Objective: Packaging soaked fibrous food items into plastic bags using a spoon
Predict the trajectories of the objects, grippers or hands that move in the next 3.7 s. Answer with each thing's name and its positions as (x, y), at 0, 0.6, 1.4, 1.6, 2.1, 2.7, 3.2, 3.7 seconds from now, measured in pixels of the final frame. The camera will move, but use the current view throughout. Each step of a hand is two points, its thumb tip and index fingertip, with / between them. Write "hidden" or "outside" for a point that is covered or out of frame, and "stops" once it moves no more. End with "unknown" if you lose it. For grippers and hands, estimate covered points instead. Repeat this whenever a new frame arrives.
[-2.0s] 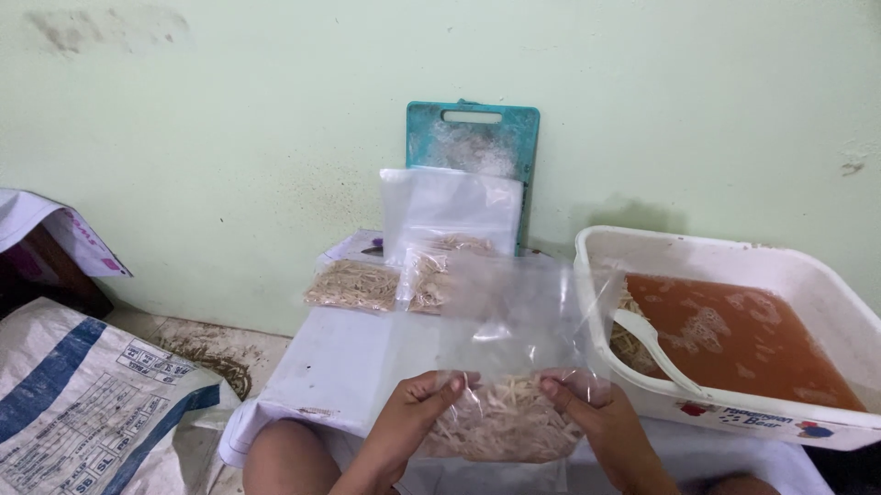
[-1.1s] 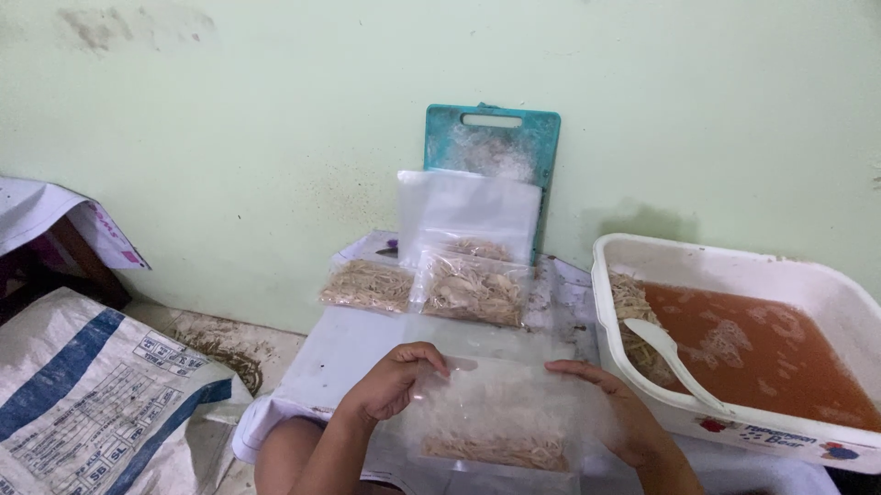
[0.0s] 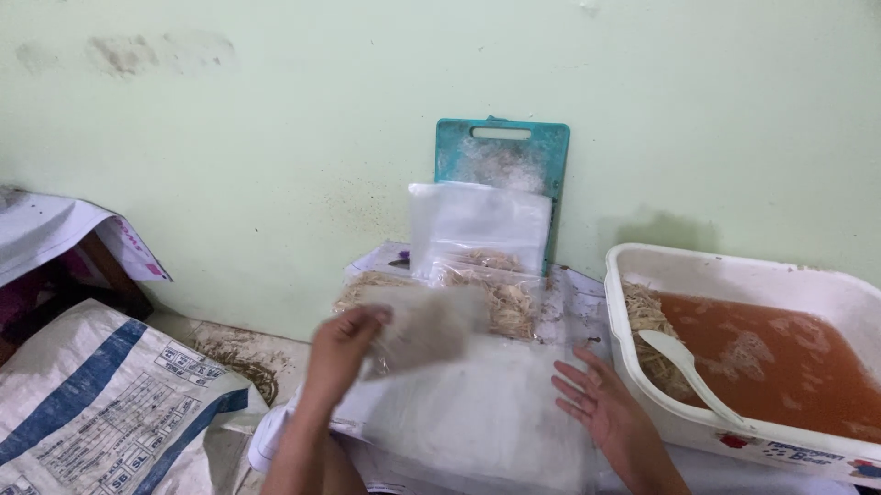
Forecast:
clear plastic bag filled with fibrous food: (424, 327) (374, 240) (387, 291) stops
empty clear plastic bag: (475, 412) (475, 412) (475, 412) (475, 412) (475, 412) (498, 416) (486, 306) (571, 380)
left hand: (377, 321)/(389, 316) (358, 245)/(353, 230) (465, 356)/(470, 334) (518, 459)/(538, 428) (546, 476)/(548, 438) (539, 454)/(551, 432) (445, 330)/(475, 316) (491, 345)/(516, 352)
right hand: (597, 375)/(572, 353) (591, 412)/(564, 399) (599, 445)/(582, 433) (630, 454)/(610, 437) outside/(668, 466) (565, 488)/(562, 451) (556, 494)/(566, 464) (597, 462)/(591, 432)

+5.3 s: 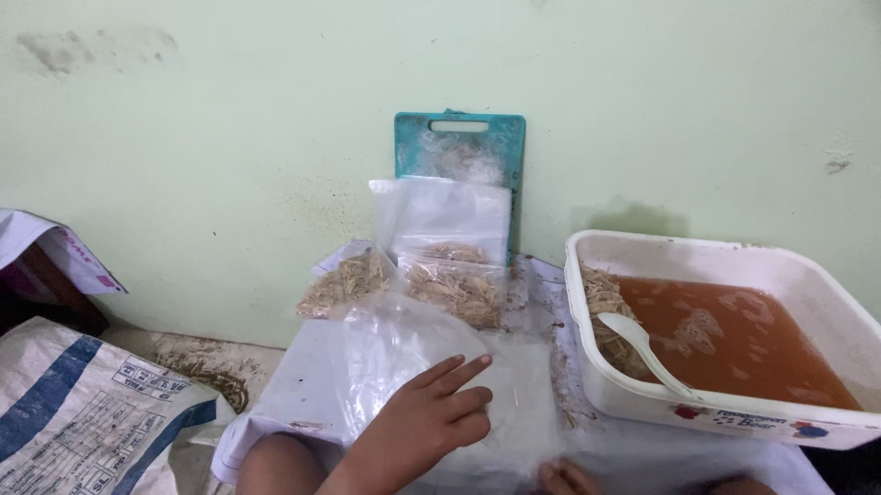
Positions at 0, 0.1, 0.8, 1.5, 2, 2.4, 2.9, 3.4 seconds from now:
empty clear plastic bag: (416, 368) (439, 388) (472, 383) (472, 391) (482, 400) (473, 405) (471, 405) (461, 408)
left hand: (476, 434)/(472, 424) (478, 435)/(480, 424) (485, 437)/(486, 400) (486, 413)/(477, 419) (472, 397)/(469, 406) (462, 391)/(464, 395) (488, 420)/(478, 424) (461, 436)/(482, 409)
right hand: (545, 468)/(538, 464) (545, 452)/(535, 449) (516, 418)/(505, 390) (538, 425)/(536, 413) (562, 440)/(570, 438) (531, 472)/(546, 446) (537, 461)/(550, 451) (559, 469)/(564, 460)

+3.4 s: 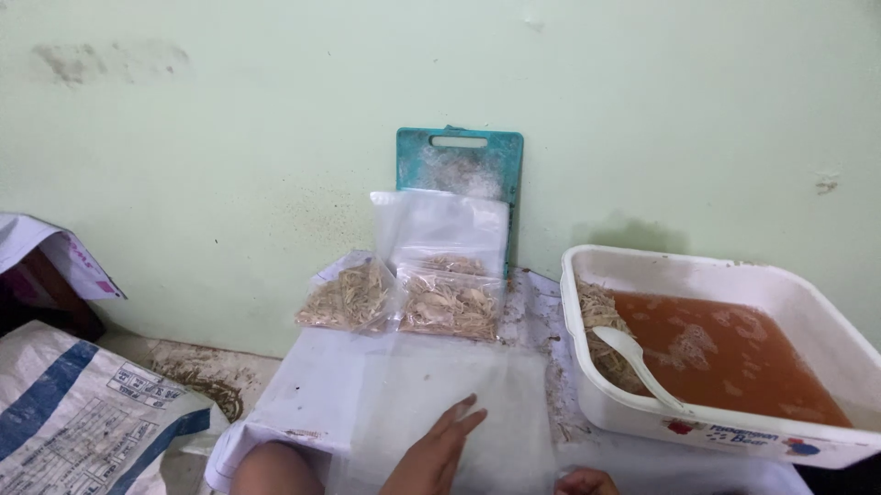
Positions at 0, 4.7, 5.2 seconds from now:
empty clear plastic bag: (461, 419) (535, 459) (539, 427)
left hand: (462, 445)/(483, 418) outside (496, 462)/(496, 453)
right hand: (559, 483)/(563, 474) (579, 479)/(562, 478) (618, 450)/(596, 434)

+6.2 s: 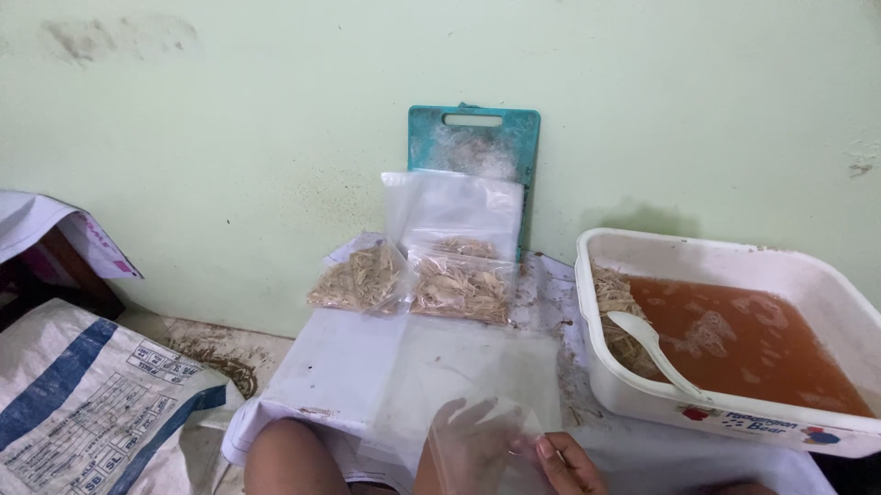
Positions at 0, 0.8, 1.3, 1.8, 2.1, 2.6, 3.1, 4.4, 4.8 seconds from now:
empty clear plastic bag: (485, 447) (491, 422) (524, 408) (514, 415) (501, 400) (514, 402) (503, 383) (519, 379) (544, 370)
left hand: (511, 448)/(520, 428) (480, 432)/(486, 434) (461, 414)/(469, 431) (474, 439)/(468, 433) (501, 454)/(474, 434) (503, 475)/(479, 449) (420, 430)/(393, 384) (394, 405)/(423, 397) (444, 430)/(451, 448)
right hand: (545, 451)/(530, 454) (570, 443)/(556, 444) (610, 422)/(599, 432) (599, 441)/(575, 425) (535, 468)/(561, 419) (590, 432)/(594, 432) (609, 409)/(605, 399) (639, 395)/(621, 399) (671, 389)/(653, 393)

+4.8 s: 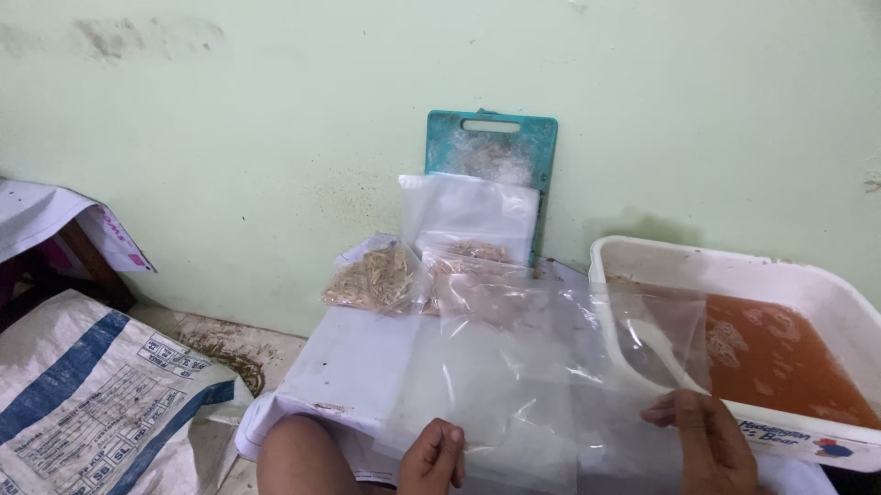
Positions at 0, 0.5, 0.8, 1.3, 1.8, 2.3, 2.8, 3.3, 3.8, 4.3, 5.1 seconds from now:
empty clear plastic bag: (557, 378) (566, 375) (546, 376) (484, 405) (509, 414) (536, 375) (551, 338) (548, 334) (541, 337) (533, 346) (543, 346)
white plastic spoon: (666, 355) (666, 355) (666, 355) (666, 355) (666, 355) (666, 355) (722, 335) (710, 368) (682, 326) (719, 370) (702, 344)
left hand: (455, 434)/(461, 452) (448, 432)/(451, 446) (461, 432)/(435, 406) (549, 438)/(547, 406) (512, 416)/(518, 400) (493, 344)/(501, 339) (499, 323)/(502, 312) (500, 324)/(509, 315) (496, 332)/(502, 320) (489, 347)/(495, 328) (497, 346)/(503, 333)
right hand: (688, 403)/(669, 406) (704, 406)/(687, 405) (669, 404)/(652, 402) (574, 437)/(567, 431) (567, 460)/(558, 425) (694, 371)/(698, 359) (735, 367)/(733, 352) (728, 383)/(720, 377) (733, 367)/(695, 335) (753, 387)/(734, 381) (726, 363)/(722, 359)

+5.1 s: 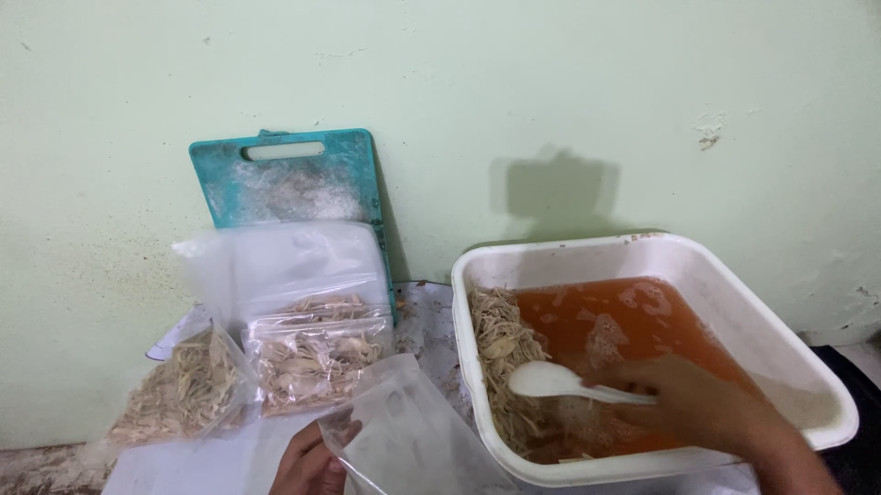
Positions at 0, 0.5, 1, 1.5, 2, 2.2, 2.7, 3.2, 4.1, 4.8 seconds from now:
empty clear plastic bag: (406, 433) (411, 435) (418, 438) (410, 442) (412, 443) (412, 446) (415, 448) (414, 448) (421, 446) (427, 445)
white plastic spoon: (575, 386) (598, 430) (560, 428) (620, 396) (641, 379) (672, 376) (740, 403) (630, 415) (630, 397) (630, 366)
left hand: (344, 458)/(352, 433) (363, 466)/(358, 435) (348, 441)/(357, 423) (347, 462)/(361, 444) (362, 485)/(373, 463) (365, 475)/(375, 461) (370, 483)/(366, 459) (363, 476)/(366, 455) (383, 475)/(376, 462) (386, 484)/(391, 463)
right hand: (602, 413)/(599, 396) (602, 454)/(614, 440) (561, 462)/(571, 438) (664, 417)/(659, 410) (694, 393)/(683, 389) (714, 382)/(710, 383) (768, 381)/(764, 386) (642, 437)/(637, 396) (677, 407)/(655, 388) (678, 392)/(673, 371)

